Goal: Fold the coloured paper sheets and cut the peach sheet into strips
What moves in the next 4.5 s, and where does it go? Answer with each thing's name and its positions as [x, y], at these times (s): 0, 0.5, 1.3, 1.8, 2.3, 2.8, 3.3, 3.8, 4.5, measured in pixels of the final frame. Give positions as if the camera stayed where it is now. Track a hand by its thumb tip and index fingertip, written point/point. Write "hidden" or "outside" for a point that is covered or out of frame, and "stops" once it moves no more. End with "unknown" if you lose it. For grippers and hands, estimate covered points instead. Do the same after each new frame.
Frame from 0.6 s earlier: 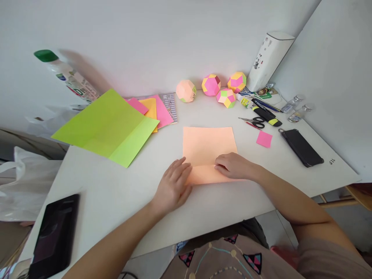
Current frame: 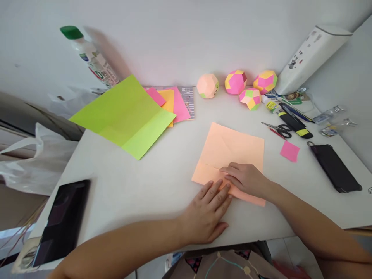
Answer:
peach paper sheet: [231, 160] [230, 158] [224, 153] stops
left hand: [226, 225]/[231, 196] [224, 216]/[225, 187] [223, 215]/[221, 186] [224, 218]/[221, 187] [224, 217]/[221, 187] [223, 216]/[221, 187] [223, 216]/[219, 186] [222, 216]/[213, 182] [203, 188]/[195, 187]
right hand: [228, 174]/[222, 173] [228, 169]/[217, 166] [228, 168]/[210, 165] stops

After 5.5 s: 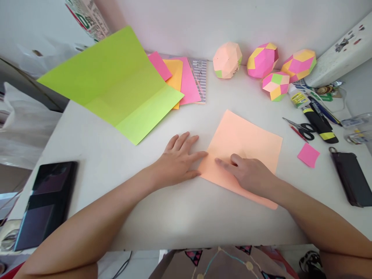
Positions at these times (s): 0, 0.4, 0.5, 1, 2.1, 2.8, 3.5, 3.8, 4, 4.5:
peach paper sheet: [244, 155] [244, 158] [244, 159] [246, 158] [233, 174] [233, 168] [230, 169] stops
left hand: [199, 171]/[205, 155] [200, 171]/[206, 154] [201, 171]/[206, 154] [200, 171]/[206, 153] [221, 203]/[212, 205] [223, 213]/[243, 204] [229, 210]/[236, 203] [231, 223]/[248, 212] stops
right hand: [240, 168]/[219, 160] [216, 186]/[203, 178] [213, 184]/[201, 177] [216, 186]/[208, 180] [278, 198]/[274, 191] [277, 198]/[269, 194] [277, 197]/[269, 194] [276, 197]/[268, 194] stops

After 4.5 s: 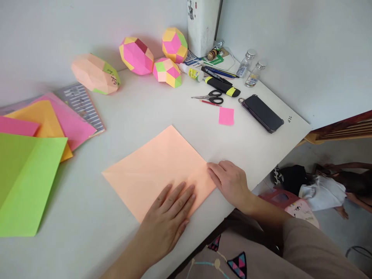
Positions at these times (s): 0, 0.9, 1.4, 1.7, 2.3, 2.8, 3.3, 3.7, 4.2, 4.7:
peach paper sheet: [161, 175] [161, 177] [161, 177] [161, 176] [163, 177] [163, 175] [163, 177] [162, 177] [151, 165] [138, 162]
left hand: [189, 218]/[199, 196] [189, 219]/[200, 196] [190, 219]/[200, 197] [190, 218]/[202, 196] [189, 218]/[201, 198] [189, 219]/[201, 197] [188, 218]/[198, 196] [186, 219]/[190, 192] [154, 207]/[163, 194] [150, 208]/[144, 178]
right hand: [211, 169]/[209, 167] [213, 177]/[222, 179] [218, 175]/[223, 180] [222, 176]/[222, 175] [226, 176]/[224, 166] [206, 188]/[218, 162] [209, 188]/[216, 164] [206, 189]/[212, 164] [193, 197]/[186, 197] [145, 200]/[133, 178]

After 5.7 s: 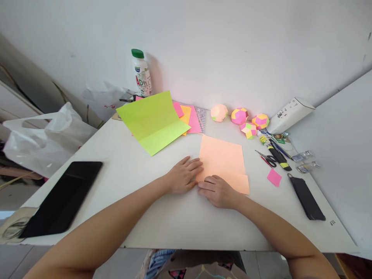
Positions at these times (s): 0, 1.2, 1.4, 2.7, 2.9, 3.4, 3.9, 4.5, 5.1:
peach paper sheet: [223, 164] [222, 164] [222, 165] [221, 165] [221, 166] [226, 170] [230, 179] [223, 169] [225, 172]
left hand: [198, 181]/[203, 169] [196, 182]/[204, 171] [196, 182]/[205, 171] [193, 180]/[197, 164] [196, 182]/[198, 164] [202, 190]/[206, 179] [203, 176]/[195, 177] [197, 168]/[189, 170] [204, 196]/[215, 191]
right hand: [204, 192]/[200, 193] [243, 207]/[235, 201] [252, 208]/[245, 203] [230, 179]/[224, 180] [230, 180]/[232, 170] [237, 185]/[241, 185] [242, 190]/[245, 191] [244, 203]/[231, 183] [243, 194]/[234, 191]

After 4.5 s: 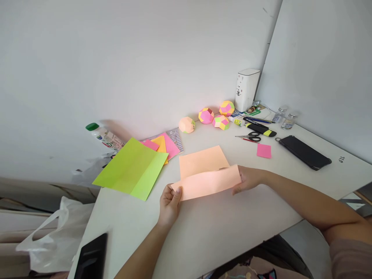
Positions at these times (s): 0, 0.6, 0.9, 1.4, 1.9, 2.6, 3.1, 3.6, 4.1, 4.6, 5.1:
peach paper sheet: [205, 174] [208, 175] [211, 177] [218, 189] [216, 180] [210, 182] stops
left hand: [180, 188]/[177, 193] [199, 209]/[208, 197] [192, 196]/[190, 210] [195, 198]/[188, 212] [191, 193]/[190, 183] [225, 225]/[217, 198] [227, 229]/[213, 198] stops
right hand: [234, 195]/[218, 182] [232, 187]/[226, 187] [236, 184]/[232, 188] [224, 186]/[220, 182] [205, 184]/[196, 179] [206, 182]/[195, 184] stops

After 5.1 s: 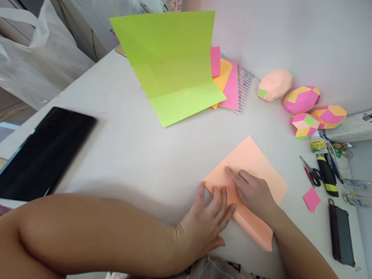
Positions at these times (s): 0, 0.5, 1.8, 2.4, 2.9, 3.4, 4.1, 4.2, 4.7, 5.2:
peach paper sheet: [247, 188] [247, 188] [246, 188] [246, 188] [247, 189] [247, 205] [246, 208] [245, 206] [241, 204] [238, 207]
left hand: [227, 241]/[236, 205] [227, 241]/[235, 204] [226, 241]/[233, 201] [227, 242]/[238, 209] [219, 234]/[213, 192] [212, 227]/[199, 225] [233, 245]/[218, 246] [231, 242]/[232, 240] [230, 245]/[241, 227] [245, 244]/[260, 228]
right hand: [242, 181]/[227, 168] [242, 181]/[228, 167] [242, 180]/[228, 167] [242, 183]/[227, 167] [238, 180]/[225, 168] [280, 225]/[274, 199] [277, 235]/[278, 219] [275, 235]/[278, 220] [269, 230]/[263, 226] [269, 228]/[265, 224]

